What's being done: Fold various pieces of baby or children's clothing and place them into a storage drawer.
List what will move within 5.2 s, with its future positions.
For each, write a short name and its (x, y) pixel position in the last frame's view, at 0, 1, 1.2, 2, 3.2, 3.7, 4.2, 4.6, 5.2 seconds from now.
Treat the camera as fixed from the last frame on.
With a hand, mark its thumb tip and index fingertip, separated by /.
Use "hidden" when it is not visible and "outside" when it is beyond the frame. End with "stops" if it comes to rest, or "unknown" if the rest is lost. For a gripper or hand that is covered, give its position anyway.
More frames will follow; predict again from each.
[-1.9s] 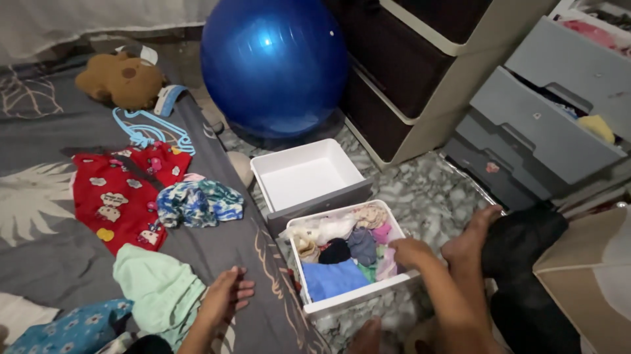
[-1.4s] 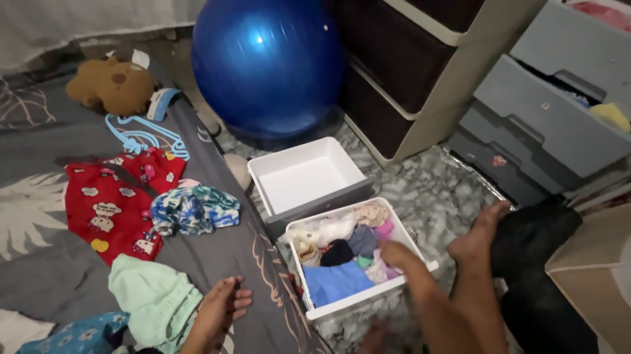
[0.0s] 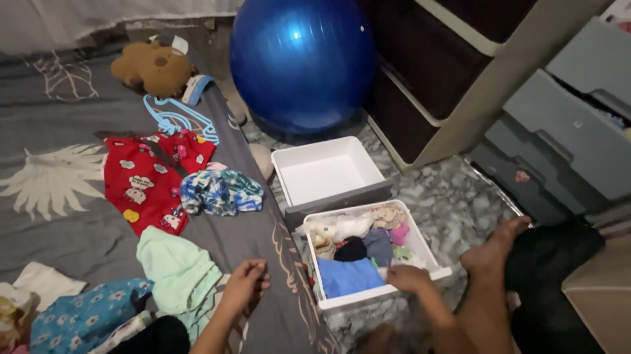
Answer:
mint green underwear: (177, 268) (186, 273) (194, 256) (265, 254) (278, 252) (274, 282) (286, 272) (279, 263) (288, 265)
left hand: (260, 267)/(264, 265) (199, 263)/(197, 258) (210, 303)/(201, 272) (233, 253)/(232, 250) (247, 271)/(250, 264) (234, 285)/(240, 268) (263, 258)/(253, 247) (269, 271)/(272, 266) (278, 261)/(279, 255)
right hand: (392, 278)/(393, 275) (274, 295)/(277, 281) (245, 302)/(245, 286) (292, 249)/(295, 240) (304, 275)/(302, 267) (313, 289)/(316, 275) (304, 270)/(311, 258) (289, 261)/(288, 252) (294, 264)/(288, 253)

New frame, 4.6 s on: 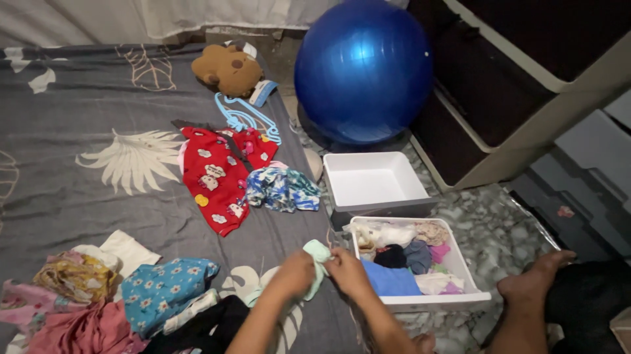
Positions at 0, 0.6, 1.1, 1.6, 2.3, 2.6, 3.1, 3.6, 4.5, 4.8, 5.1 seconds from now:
mint green underwear: (315, 263) (328, 265) (317, 259) (309, 258) (325, 251) (320, 253) (431, 260) (463, 280) stops
mint green underwear: (253, 297) (253, 297) (253, 297) (253, 297) (253, 297) (253, 297) (253, 297) (291, 318) (347, 287) (345, 305) (322, 255)
left hand: (307, 269)/(309, 264) (321, 260)/(321, 254) (320, 250)/(320, 243) (309, 251)/(308, 237) (326, 262)/(320, 237) (324, 257)/(314, 243) (293, 270)/(287, 255) (288, 307)/(289, 296) (291, 273)/(300, 275) (273, 302)/(270, 302) (252, 259)/(251, 239)
right hand: (328, 261)/(327, 253) (336, 264)/(330, 253) (333, 258)/(332, 251) (310, 269)/(320, 259) (339, 250)/(344, 246) (326, 270)/(331, 252) (426, 270)/(444, 264) (328, 314)/(329, 288) (423, 256)/(413, 248) (418, 264)/(409, 264) (401, 289)/(385, 280)

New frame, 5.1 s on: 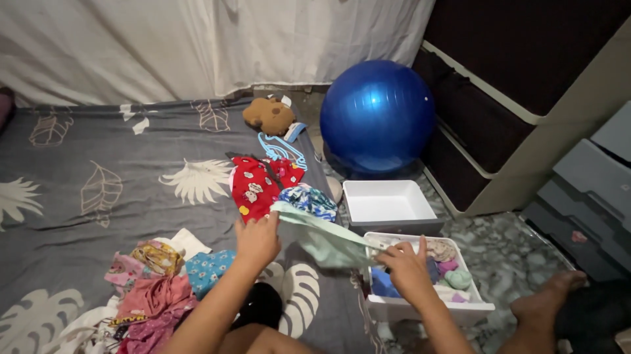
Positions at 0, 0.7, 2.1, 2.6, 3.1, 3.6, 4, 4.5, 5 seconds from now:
mint green underwear: (328, 239) (334, 230) (318, 289) (323, 282) (321, 278) (326, 285) (321, 279) (322, 286) (331, 273)
left hand: (274, 234)/(274, 221) (279, 222)/(272, 216) (290, 291)/(291, 275) (300, 255)/(290, 245) (315, 289)/(319, 283) (323, 286)/(322, 290) (325, 284)/(317, 271) (322, 289)/(328, 277) (315, 269)/(325, 270)
right hand: (392, 268)/(378, 261) (389, 255)/(393, 242) (344, 303)/(349, 291) (359, 281)/(358, 277) (338, 270)/(332, 265) (334, 279)/(337, 278) (329, 286)/(326, 285) (328, 291)/(327, 283) (335, 282)/(337, 276)

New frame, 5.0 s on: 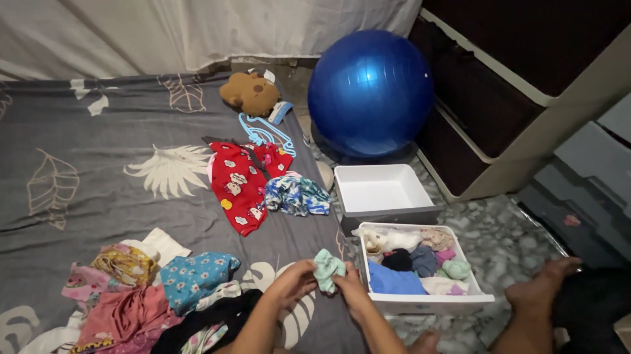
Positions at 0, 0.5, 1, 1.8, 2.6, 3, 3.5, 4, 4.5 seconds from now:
mint green underwear: (327, 269) (325, 274) (320, 278) (344, 261) (436, 267) stops
blue daisy-print shorts: (195, 277) (195, 277) (195, 277) (195, 277) (195, 277) (196, 275) (207, 255) (327, 276) (328, 274)
left hand: (310, 264)/(320, 263) (321, 277)/(319, 262) (308, 267)/(309, 255) (323, 277)/(321, 263) (323, 291)/(321, 276) (203, 296)/(197, 270) (196, 255)/(196, 255) (253, 297)/(239, 292) (319, 289)/(316, 281)
right hand: (330, 275)/(332, 269) (324, 284)/(331, 283) (330, 280)/(326, 272) (354, 272)/(358, 263) (344, 276)/(347, 262) (311, 298)/(306, 281) (310, 275)/(309, 262) (346, 275)/(342, 268) (346, 279)/(342, 267)

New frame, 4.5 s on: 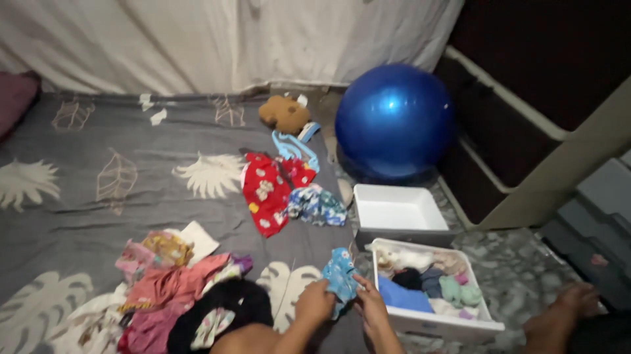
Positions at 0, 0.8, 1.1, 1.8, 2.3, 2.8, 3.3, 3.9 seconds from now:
blue daisy-print shorts: (340, 278) (330, 284) (341, 270) (329, 289) (335, 273) (328, 266) (325, 266) (338, 268)
left hand: (330, 294)/(328, 286) (303, 270)/(299, 260) (305, 236)/(297, 230) (287, 319)/(289, 313) (292, 265)/(290, 266) (304, 269)/(290, 271) (298, 266)/(284, 261) (332, 261)/(323, 254)
right hand: (358, 288)/(355, 276) (349, 294)/(352, 284) (382, 247)/(385, 246) (372, 341)/(371, 339) (374, 263)/(375, 255) (355, 279)/(364, 273) (372, 269)/(379, 258) (362, 265)/(365, 262)

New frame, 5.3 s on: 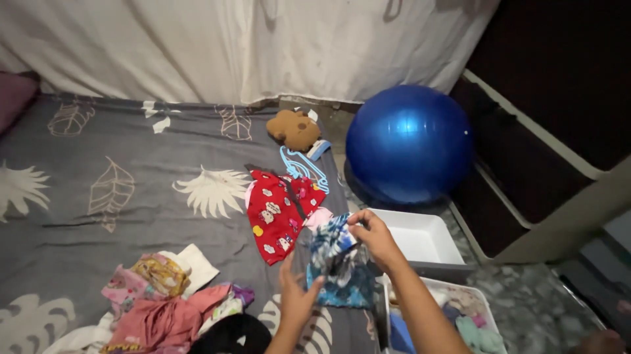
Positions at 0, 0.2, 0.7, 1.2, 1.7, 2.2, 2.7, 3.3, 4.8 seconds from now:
blue and white tie-dye shorts: (337, 252) (355, 271) outside (373, 344) outside outside outside outside outside
left hand: (318, 277)/(292, 258) (341, 286)/(319, 251) (337, 334)/(340, 309) (323, 323)/(313, 303) (313, 342)/(303, 322) (308, 329)/(297, 325) outside outside (299, 343)/(299, 336)
right hand: (351, 229)/(351, 223) (368, 248)/(367, 238) (424, 333)/(417, 313) (413, 298)/(410, 299) (429, 332)/(421, 320) (420, 309)/(420, 296) outside outside outside/(400, 350)

